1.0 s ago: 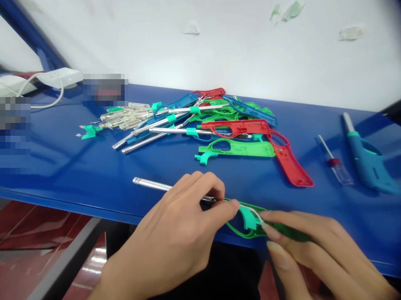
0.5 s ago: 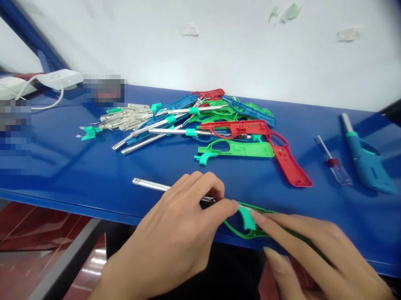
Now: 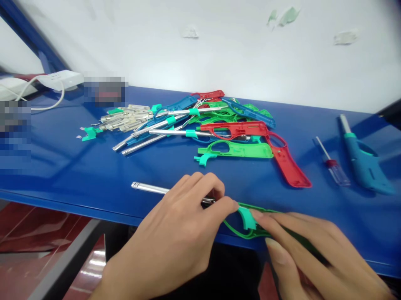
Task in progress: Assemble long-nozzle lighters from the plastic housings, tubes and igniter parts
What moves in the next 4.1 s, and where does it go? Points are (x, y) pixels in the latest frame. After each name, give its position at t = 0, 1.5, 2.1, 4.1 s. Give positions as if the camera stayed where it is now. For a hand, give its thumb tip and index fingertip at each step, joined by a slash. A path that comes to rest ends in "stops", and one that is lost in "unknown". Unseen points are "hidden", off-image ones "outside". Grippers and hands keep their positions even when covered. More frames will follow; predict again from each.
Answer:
green lighter housing with metal tube and teal trigger fitted: (242, 216) (242, 216) (242, 215) (239, 196)
left hand: (205, 209)/(235, 209) (210, 207)/(230, 207) (200, 217)/(228, 220) (180, 174)/(210, 176)

